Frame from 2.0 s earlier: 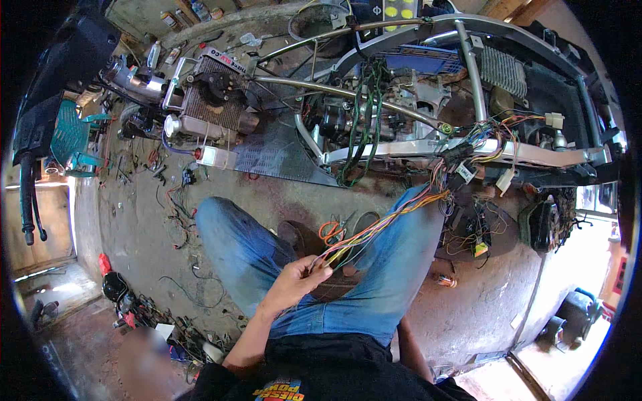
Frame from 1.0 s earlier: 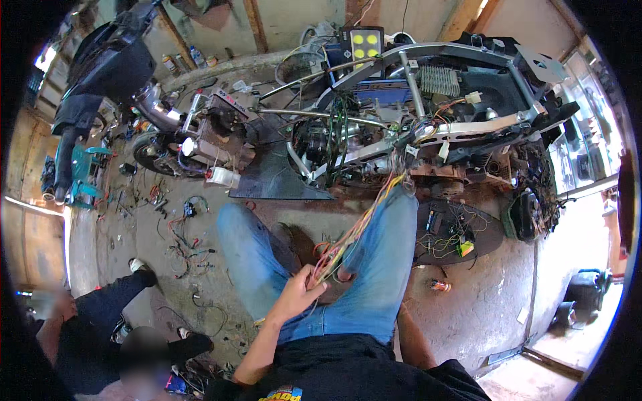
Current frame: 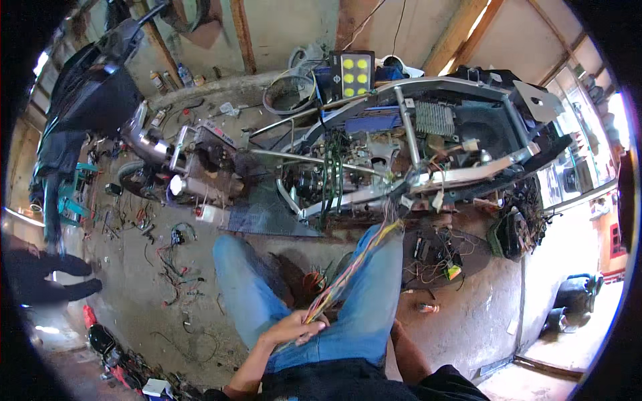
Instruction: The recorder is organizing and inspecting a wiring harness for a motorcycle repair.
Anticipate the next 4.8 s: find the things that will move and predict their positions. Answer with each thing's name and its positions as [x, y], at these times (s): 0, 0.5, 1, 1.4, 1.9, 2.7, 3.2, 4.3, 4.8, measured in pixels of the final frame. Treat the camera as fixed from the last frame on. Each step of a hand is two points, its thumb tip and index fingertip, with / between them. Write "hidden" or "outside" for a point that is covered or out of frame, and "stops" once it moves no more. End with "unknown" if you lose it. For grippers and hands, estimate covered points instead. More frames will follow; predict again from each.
multicolored wiring harness: [347, 274] [329, 291] [280, 322] [264, 313] [266, 308] [280, 305] [272, 308] [281, 302] [298, 295]
left hand: [324, 326]/[327, 325] [297, 353]/[290, 355] [263, 356]/[259, 351] [225, 335]/[222, 335] [170, 322]/[168, 330] [160, 333]/[155, 331] [161, 347]/[152, 339] [142, 337]/[140, 339] [178, 332]/[175, 324]
right hand: [392, 290]/[391, 287] [400, 294]/[404, 283] [300, 328]/[276, 310] [303, 310]/[300, 297] [336, 296]/[329, 285] [340, 290]/[334, 283] [350, 281]/[343, 273] [403, 252]/[403, 246] [407, 249]/[406, 242]

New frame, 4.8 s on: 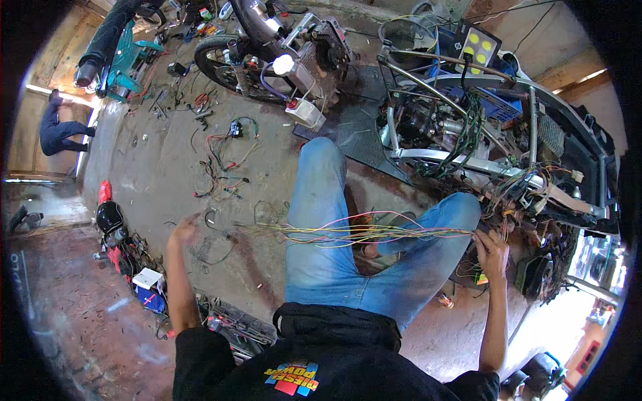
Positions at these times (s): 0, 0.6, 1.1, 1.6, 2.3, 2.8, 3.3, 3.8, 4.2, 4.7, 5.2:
multicolored wiring harness: [356, 235] [371, 230] [372, 229] [372, 230] [365, 232] [365, 226] [373, 227] [373, 234] [392, 235] [434, 256] [391, 236]
left hand: [201, 227]/[200, 217] [294, 216]/[294, 224] [236, 179]/[246, 189] [234, 180]/[249, 186] [235, 192]/[250, 191] [234, 190]/[242, 195] [227, 195]/[233, 200] [224, 211]/[228, 216] [320, 193]/[320, 177] [429, 258]/[419, 259] [297, 216]/[285, 218]
right hand: [478, 238]/[480, 232] [478, 242]/[480, 235] [476, 240]/[479, 234] [476, 240]/[479, 234] [475, 241]/[476, 239] [474, 237]/[476, 237] [470, 240]/[471, 236] [462, 246]/[465, 243] [460, 247]/[460, 241] [452, 266]/[453, 258] [449, 253]/[452, 246]

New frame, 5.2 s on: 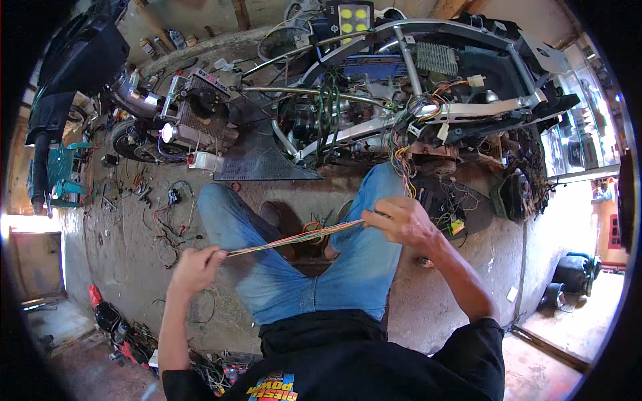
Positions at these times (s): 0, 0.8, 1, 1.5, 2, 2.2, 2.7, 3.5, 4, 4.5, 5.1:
multicolored wiring harness: [306, 236] [275, 234] [282, 239] [295, 235] [299, 233] [301, 236] [322, 233] [330, 235] [287, 271] [223, 301] [199, 332]
left hand: [222, 253]/[217, 259] [139, 262]/[141, 270] [153, 275]/[155, 282] [186, 307]/[190, 315] [205, 311]/[206, 315] [187, 281]/[184, 276] [360, 167]/[367, 174] [314, 252]/[306, 265] [269, 298]/[258, 297] [154, 340]/[152, 341] [125, 375]/[131, 381]
right hand: [373, 224]/[371, 217] [352, 220]/[341, 213] [343, 231]/[332, 222] [354, 219]/[379, 201] [340, 177]/[329, 188] [331, 191]/[322, 215] [304, 231]/[299, 246] [394, 158]/[377, 170] [398, 159]/[393, 167] [405, 135]/[401, 144] [391, 116]/[390, 128]

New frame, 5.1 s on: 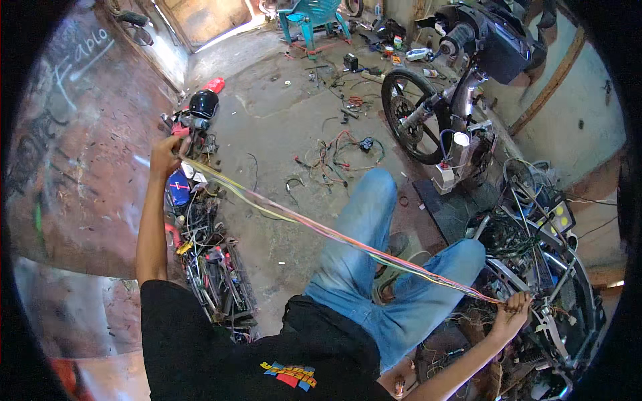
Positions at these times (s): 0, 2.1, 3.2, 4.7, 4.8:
multicolored wiring harness: [339, 238] [480, 210] [422, 251] [377, 212] [377, 212]
left hand: [186, 140]/[178, 147] [323, 26]/[319, 33] [355, 212]/[346, 200] [255, 173]/[256, 180] [224, 182]/[225, 188]
right hand: [530, 295]/[524, 299] [529, 283]/[531, 281] [512, 290]/[505, 287] [511, 220]/[518, 221] [496, 208]/[504, 210]

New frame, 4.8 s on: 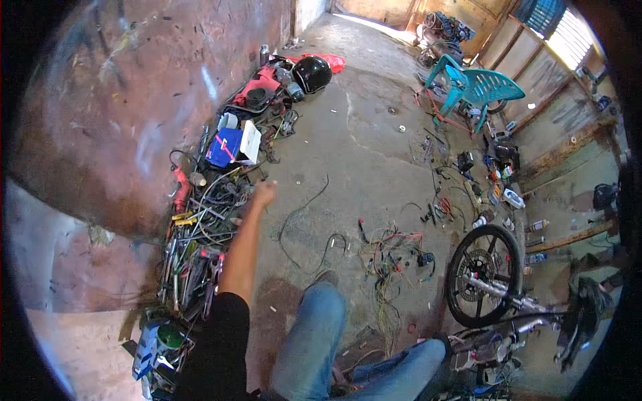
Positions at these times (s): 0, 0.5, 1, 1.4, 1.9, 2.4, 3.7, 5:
small white cardboard box of green wires: [250, 142] [264, 139] [301, 149] [416, 227] [496, 391] outside outside outside
left hand: [276, 182]/[270, 186] [259, 149]/[256, 153] [281, 160]/[278, 159] [368, 212]/[368, 205] [423, 309]/[440, 292] [397, 390]/[413, 368] outside/[470, 396] outside
right hand: [470, 391]/[472, 393] [459, 375]/[462, 382] [455, 377]/[461, 384] outside outside outside outside outside

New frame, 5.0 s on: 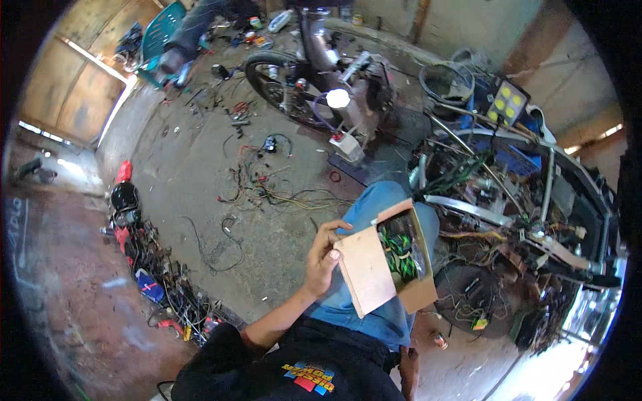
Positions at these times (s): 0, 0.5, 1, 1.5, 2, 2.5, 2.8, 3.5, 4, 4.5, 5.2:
left hand: [337, 250]/[341, 252] [337, 271]/[341, 244] [381, 346]/[383, 341] [369, 354]/[368, 339] [362, 337]/[371, 326] [370, 348]/[378, 333] [384, 354]/[388, 343] [403, 343]/[414, 330] [400, 336]/[411, 324] [398, 323]/[404, 320] [339, 203]/[356, 208]
right hand: [403, 346]/[400, 355] [398, 358]/[400, 355] [387, 351]/[396, 348] [372, 354]/[375, 356] [360, 355]/[372, 340] [365, 368]/[376, 349] [384, 362]/[374, 362] [392, 341]/[384, 342] [401, 334]/[395, 333] [400, 342]/[397, 338] [439, 308]/[431, 304]

